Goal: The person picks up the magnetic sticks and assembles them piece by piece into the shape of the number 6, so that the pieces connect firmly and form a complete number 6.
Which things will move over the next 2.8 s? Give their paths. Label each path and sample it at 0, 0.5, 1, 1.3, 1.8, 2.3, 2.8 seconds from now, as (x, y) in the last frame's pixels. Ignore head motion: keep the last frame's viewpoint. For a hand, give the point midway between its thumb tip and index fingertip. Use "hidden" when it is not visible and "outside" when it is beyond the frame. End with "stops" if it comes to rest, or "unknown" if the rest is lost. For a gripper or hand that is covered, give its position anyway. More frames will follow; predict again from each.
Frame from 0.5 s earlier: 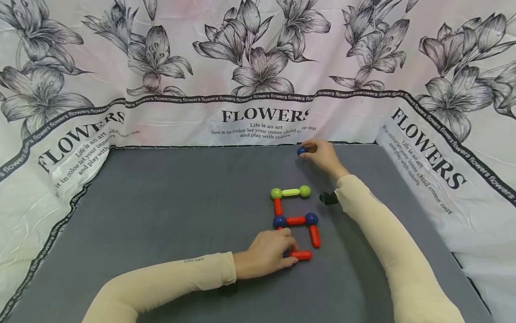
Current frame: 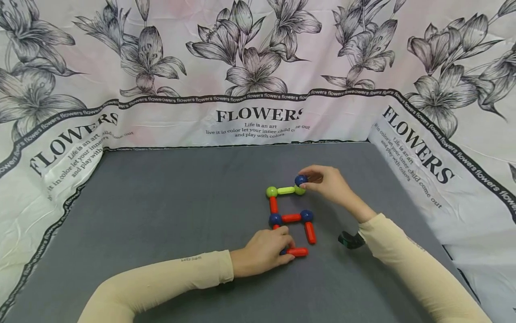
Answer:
blue magnetic ball: (301, 181) (319, 234) (315, 246) (315, 248) (315, 249) (314, 250) hidden
left hand: (297, 254) (297, 253) (297, 252) (297, 253) (303, 243) (314, 230) unknown
right hand: (304, 180) (320, 232) (317, 246) stops

